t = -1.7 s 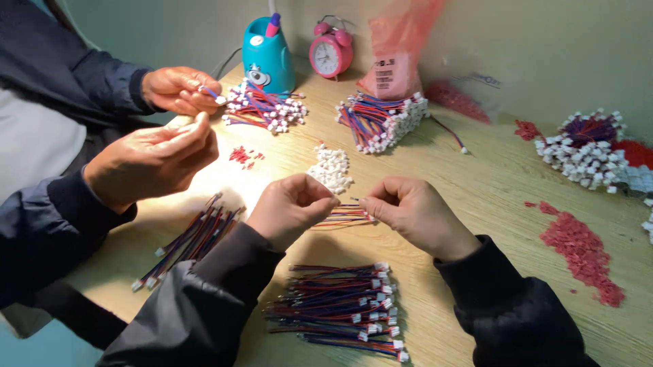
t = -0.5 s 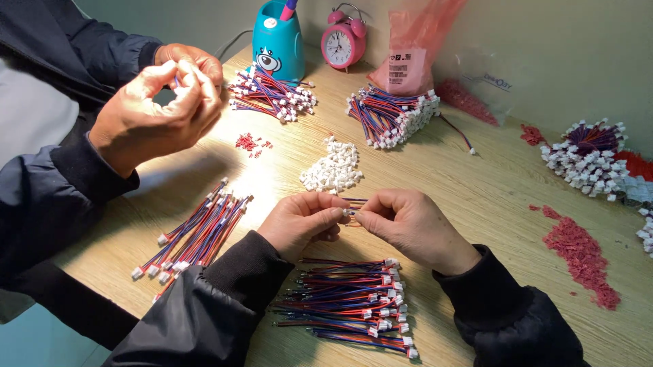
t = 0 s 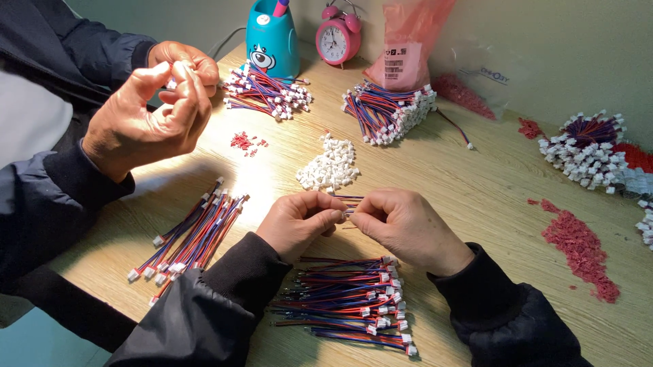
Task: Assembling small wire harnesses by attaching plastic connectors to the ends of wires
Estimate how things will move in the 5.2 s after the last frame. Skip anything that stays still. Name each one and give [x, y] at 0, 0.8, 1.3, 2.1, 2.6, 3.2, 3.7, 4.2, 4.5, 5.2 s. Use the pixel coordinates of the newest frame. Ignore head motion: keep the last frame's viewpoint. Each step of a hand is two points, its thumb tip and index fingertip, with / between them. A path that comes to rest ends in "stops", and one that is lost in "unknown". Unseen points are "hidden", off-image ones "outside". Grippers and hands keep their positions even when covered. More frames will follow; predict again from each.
three-wire harness with white plug: hidden hidden hidden hidden hidden [358, 262] [402, 225] [400, 239] [392, 225] [383, 217]
small white plastic connector: [345, 211] [336, 205] [337, 203] [336, 201] hidden hidden hidden hidden hidden hidden
left hand: [341, 215]/[343, 206] [331, 201]/[336, 198] [333, 201]/[337, 198] [331, 199]/[335, 196] [331, 199]/[333, 192] [346, 267]/[348, 247] [345, 272]/[348, 244] [402, 246]/[401, 245] [394, 236]/[398, 234] [341, 227]/[344, 228]
right hand: [353, 219]/[358, 224] [349, 213]/[347, 212] [350, 205]/[353, 206] [346, 200]/[346, 203] [360, 208]/[365, 205] [379, 256]/[383, 257] [443, 220]/[434, 206] [406, 248]/[400, 229] [397, 229]/[389, 217] [422, 206]/[421, 203]

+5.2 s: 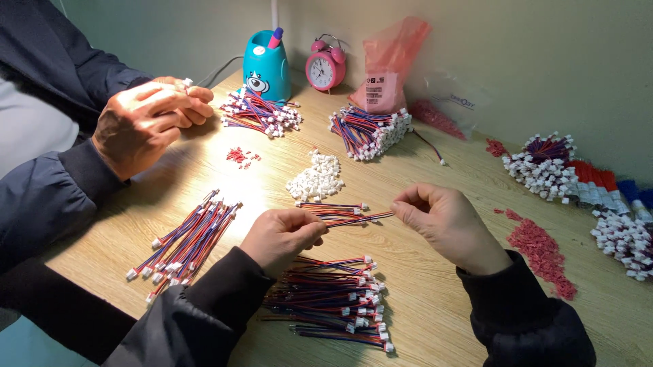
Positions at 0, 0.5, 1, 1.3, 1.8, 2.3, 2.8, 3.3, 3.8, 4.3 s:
three-wire harness with white plug: [362, 219] [347, 232] [345, 227] [344, 224] [340, 229] [365, 207] [368, 204] [335, 220] [327, 218] [329, 218]
left hand: [325, 229]/[328, 230] [340, 236]/[345, 239] [338, 233]/[337, 227] [338, 228]/[336, 223] [335, 231]/[339, 232] [342, 189]/[339, 181] [342, 185]/[340, 184] [321, 217]/[322, 213] stops
right hand: [396, 209]/[395, 206] [352, 230]/[350, 235] [354, 227]/[354, 234] [352, 221]/[351, 229] [343, 229]/[343, 232] [371, 209]/[372, 214] [373, 209]/[373, 213] [342, 223]/[344, 229] [332, 222]/[335, 229] [332, 221]/[336, 227]

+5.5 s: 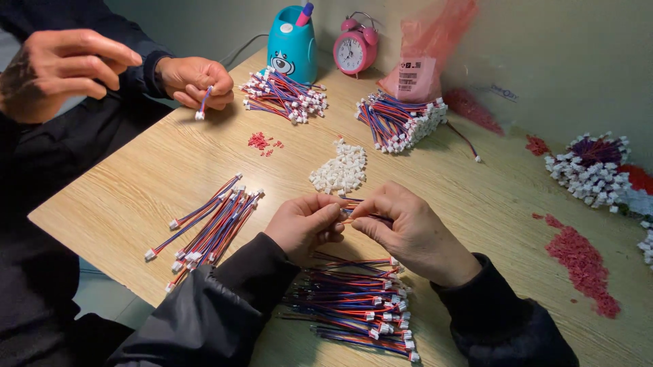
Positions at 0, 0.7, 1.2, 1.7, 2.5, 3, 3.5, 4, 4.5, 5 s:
three-wire harness with white plug: [352, 216] [353, 214] [354, 215] [351, 215] [370, 215] [370, 215] hidden hidden hidden hidden
three-wire harness with white plug: hidden hidden hidden hidden [368, 260] [394, 250] [373, 223] [354, 218] stops
left hand: [340, 207]/[344, 203] [341, 208]/[347, 205] [343, 211]/[348, 207] [345, 212]/[350, 207] [344, 223]/[352, 216] [386, 247]/[388, 248] [345, 224]/[346, 226] [336, 208]/[342, 206] [342, 214]/[344, 211] [344, 211]/[345, 208]
right hand: [353, 220]/[350, 216] [357, 219]/[366, 223] [357, 218]/[367, 224] [349, 217]/[360, 224] [385, 262]/[390, 260] [396, 260]/[397, 256] [395, 231]/[395, 224] [367, 219]/[368, 227] [367, 216]/[367, 225] [363, 220]/[363, 227]

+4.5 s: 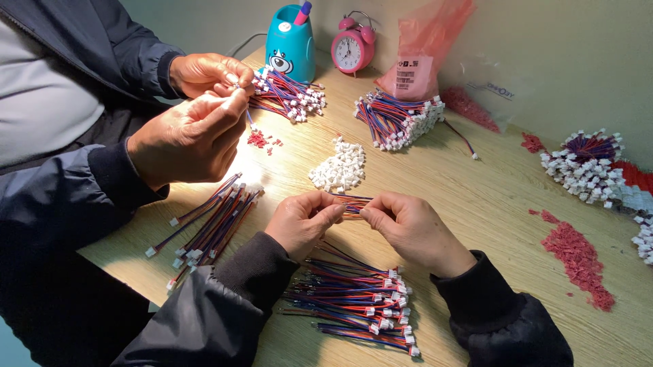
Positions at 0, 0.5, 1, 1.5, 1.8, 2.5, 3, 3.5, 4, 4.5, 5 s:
three-wire harness with white plug: [353, 211] [352, 212] [353, 214] [391, 187] [399, 181] [374, 200] [353, 217] stops
small white plastic connector: hidden hidden hidden hidden hidden [347, 186] [338, 199] [347, 212] stops
left hand: [341, 210]/[343, 207] [344, 207]/[344, 204] [342, 203]/[347, 206] [350, 180]/[350, 174] [363, 179]/[362, 171] [346, 191]/[344, 177] [336, 202]/[340, 195] [347, 213]/[346, 209] stops
right hand: [367, 211]/[367, 220] [362, 215]/[362, 222] [363, 214]/[357, 219] [399, 194]/[398, 198] [408, 189]/[405, 190] [384, 207]/[382, 211] [365, 218]/[363, 221] [365, 218]/[362, 222] [363, 219]/[360, 219] [363, 215]/[364, 221] [366, 217]/[365, 222]

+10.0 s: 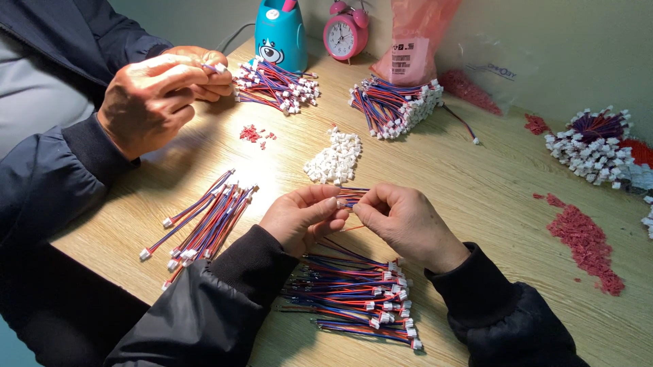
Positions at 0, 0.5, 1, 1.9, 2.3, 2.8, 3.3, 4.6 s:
three-wire harness with white plug: hidden hidden hidden hidden hidden hidden [354, 253] [383, 236]
left hand: [335, 201]/[338, 193] [339, 205]/[339, 194] [342, 208]/[341, 197] [333, 199]/[334, 190] [335, 199]/[336, 190] [339, 198]/[337, 190] [334, 205]/[334, 195] [378, 239]/[379, 238]
right hand: [360, 213]/[360, 217] [358, 211]/[360, 216] [353, 211]/[353, 217] [353, 208]/[359, 210] [351, 207]/[356, 211] [351, 204]/[353, 207] [389, 257]/[393, 256] [386, 244]/[386, 243]

